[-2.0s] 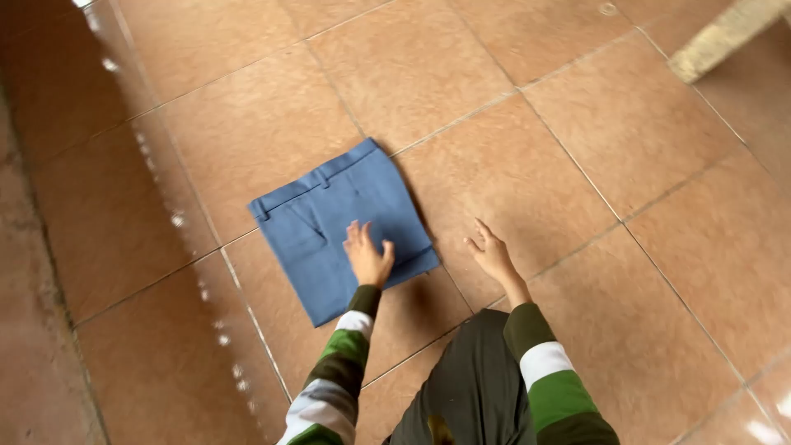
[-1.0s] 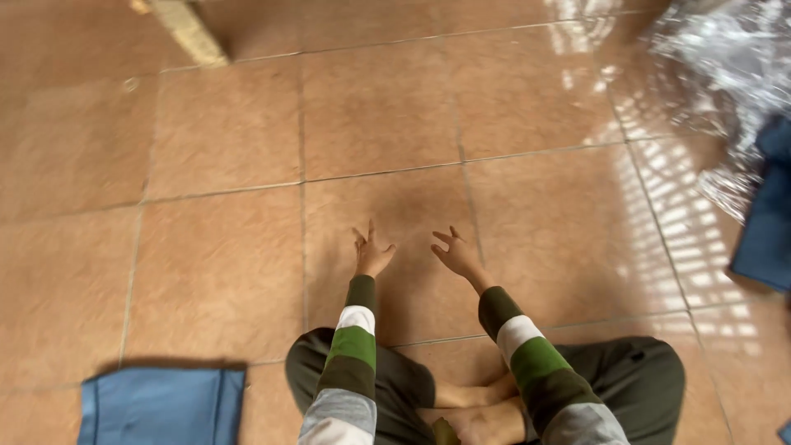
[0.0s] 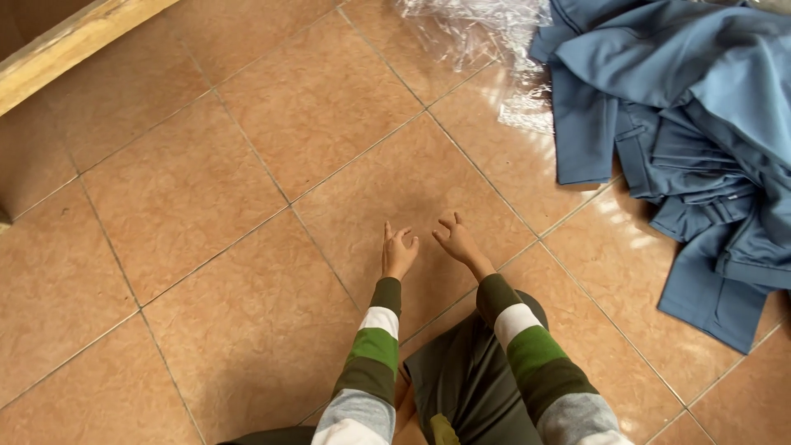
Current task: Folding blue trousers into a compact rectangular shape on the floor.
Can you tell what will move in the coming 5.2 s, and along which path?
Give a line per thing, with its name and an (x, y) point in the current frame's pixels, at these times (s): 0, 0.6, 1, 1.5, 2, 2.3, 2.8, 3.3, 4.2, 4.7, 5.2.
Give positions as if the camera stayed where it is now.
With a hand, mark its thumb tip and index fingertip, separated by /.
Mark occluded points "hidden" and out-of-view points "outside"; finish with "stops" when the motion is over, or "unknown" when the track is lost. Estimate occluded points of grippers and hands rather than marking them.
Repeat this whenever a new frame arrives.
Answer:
blue trousers: (643, 68) (643, 68) (622, 46) (638, 57) (612, 123) (526, 162) (432, 191) (336, 279) (279, 346) (248, 388) (253, 382)
left hand: (418, 240)/(410, 230) (462, 231)/(455, 214) (474, 222)/(469, 209) (436, 196)/(418, 196) (323, 230)/(311, 227) (263, 277)/(251, 285) (314, 252)/(297, 252) (339, 279)/(317, 276) (308, 276)/(299, 279) (299, 284)/(286, 282) (236, 318)/(236, 313)
right hand: (432, 233)/(439, 221) (497, 199)/(520, 184) (555, 167)/(568, 170) (419, 211)/(423, 218) (532, 166)/(516, 186) (537, 176)/(531, 182) (427, 207)/(425, 196) (372, 287)/(387, 267) (346, 320)/(343, 313) (311, 311)/(331, 262) (350, 228)/(356, 232)

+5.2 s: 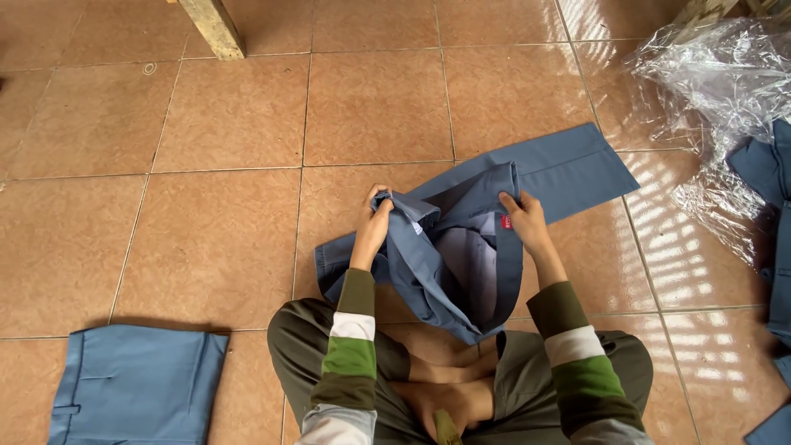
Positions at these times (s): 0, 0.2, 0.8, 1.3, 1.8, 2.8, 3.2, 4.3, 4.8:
blue trousers: (451, 222) (449, 213) (445, 225) (443, 223) (447, 230) (419, 222) (424, 223) (500, 153) (447, 241)
left hand: (391, 203)/(394, 199) (404, 191)/(404, 192) (425, 174)/(419, 176) (468, 148)/(434, 133) (440, 186)/(438, 147) (412, 153)/(370, 148) (424, 153)/(382, 150) (359, 127)/(335, 142) (327, 177)/(308, 187)
right hand: (500, 196)/(499, 204) (491, 182)/(501, 181) (452, 197)/(449, 185) (441, 170)/(437, 174) (475, 196)/(472, 142) (451, 212)/(448, 200) (459, 229)/(447, 215) (596, 139)/(608, 153) (468, 257)/(482, 252)

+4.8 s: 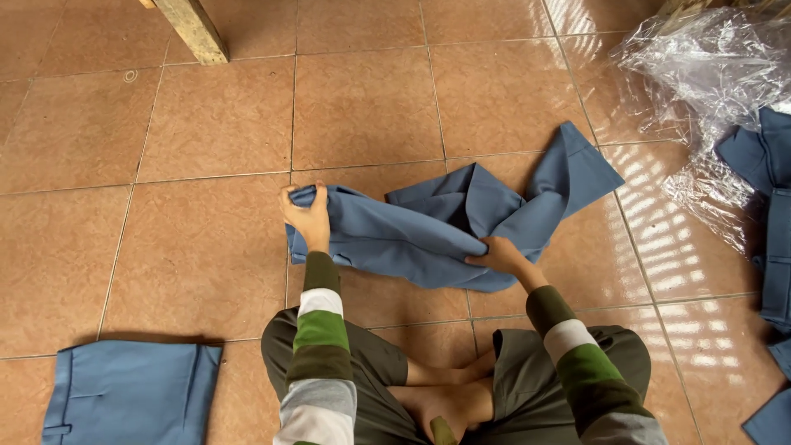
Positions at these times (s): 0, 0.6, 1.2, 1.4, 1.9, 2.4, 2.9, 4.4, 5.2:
blue trousers: (445, 241) (440, 233) (480, 131) (472, 147) (445, 221) (429, 205) (425, 205) (378, 229) (397, 243)
left hand: (321, 180)/(303, 191) (255, 160)/(263, 185) (229, 148)/(244, 161) (238, 160)/(249, 167) (310, 248)/(304, 273) (295, 212)/(275, 225) (456, 264)/(454, 223) (429, 262)/(433, 259) (366, 267)/(364, 256)
right hand: (466, 256)/(480, 250) (503, 248)/(506, 231) (621, 91)/(636, 58) (583, 150)/(592, 112) (515, 243)/(518, 235) (501, 235)/(499, 219) (474, 237)/(476, 233) (467, 262)/(461, 249) (558, 196)/(550, 191)

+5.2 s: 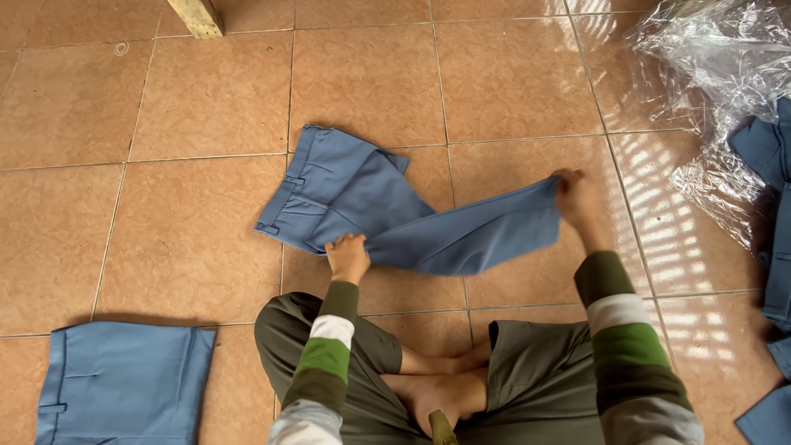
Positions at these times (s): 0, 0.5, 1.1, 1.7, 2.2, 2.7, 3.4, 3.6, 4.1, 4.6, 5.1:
blue trousers: (395, 229) (436, 190) (419, 209) (400, 215) (384, 216) (374, 214) (364, 218) (361, 221) stops
left hand: (363, 252)/(362, 241) (427, 238)/(418, 235) (377, 230)/(347, 232) (310, 246)/(295, 234) (373, 228)/(351, 208) (380, 241)/(348, 216) (409, 252)/(385, 232) (405, 253)/(393, 239) (391, 244)/(371, 230) (392, 216)/(381, 211) (396, 213)/(383, 203)
right hand: (561, 184)/(553, 178) (657, 170)/(656, 165) (574, 242)/(570, 232) (504, 248)/(514, 223) (501, 252)/(513, 232) (511, 238)/(524, 225) (555, 233)/(568, 234) (554, 227)/(562, 228) (550, 211)/(549, 207) (538, 206)/(548, 210) (539, 200)/(556, 199)

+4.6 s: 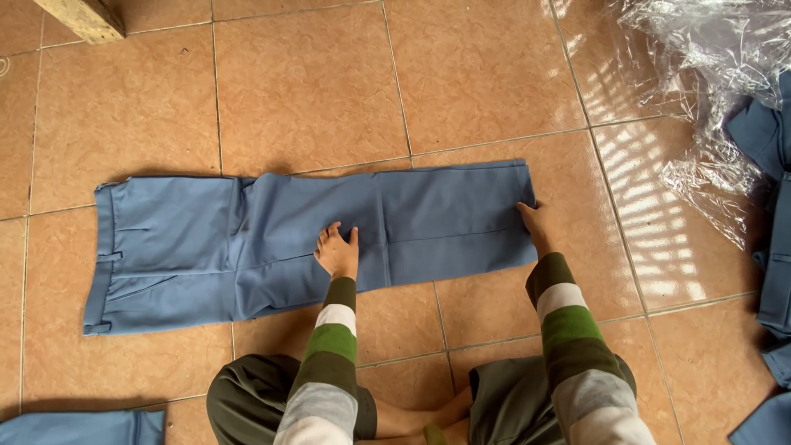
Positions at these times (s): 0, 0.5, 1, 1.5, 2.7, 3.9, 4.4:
blue trousers: (315, 241) (313, 239) (318, 243) (336, 240) (313, 248) (289, 250) (272, 248)
left hand: (353, 230)/(339, 226) (356, 229)/(340, 220) (383, 255)/(360, 233) (357, 255)/(332, 237) (450, 233)/(443, 230) (364, 246)/(354, 233) (314, 252)/(306, 241)
right hand: (513, 204)/(524, 204) (514, 199)/(532, 195) (470, 237)/(481, 215) (500, 236)/(515, 213) (481, 233)/(487, 226) (451, 242)/(459, 237) (439, 237)/(439, 234)

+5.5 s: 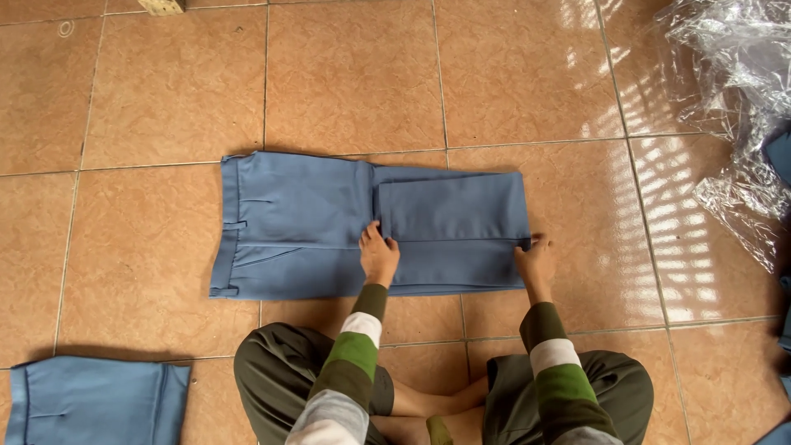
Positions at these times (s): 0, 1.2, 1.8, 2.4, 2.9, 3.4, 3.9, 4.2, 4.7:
blue trousers: (368, 226) (373, 237) (372, 232) (368, 233) (404, 226) (411, 227) (399, 226) (396, 227) (385, 227)
left hand: (389, 241)/(378, 223) (435, 251)/(403, 209) (428, 269)/(403, 209) (426, 267)/(401, 208) (436, 260)/(419, 231) (456, 253)/(446, 227) (478, 220)/(469, 234) (460, 225)/(455, 225) (394, 219)/(392, 217)
right hand: (517, 250)/(534, 243) (444, 219)/(446, 192) (436, 247)/(445, 220) (517, 244)/(535, 236) (562, 233)/(569, 231) (524, 236)/(540, 219) (473, 239)/(480, 220) (465, 252)/(468, 232) (482, 243)/(487, 241)

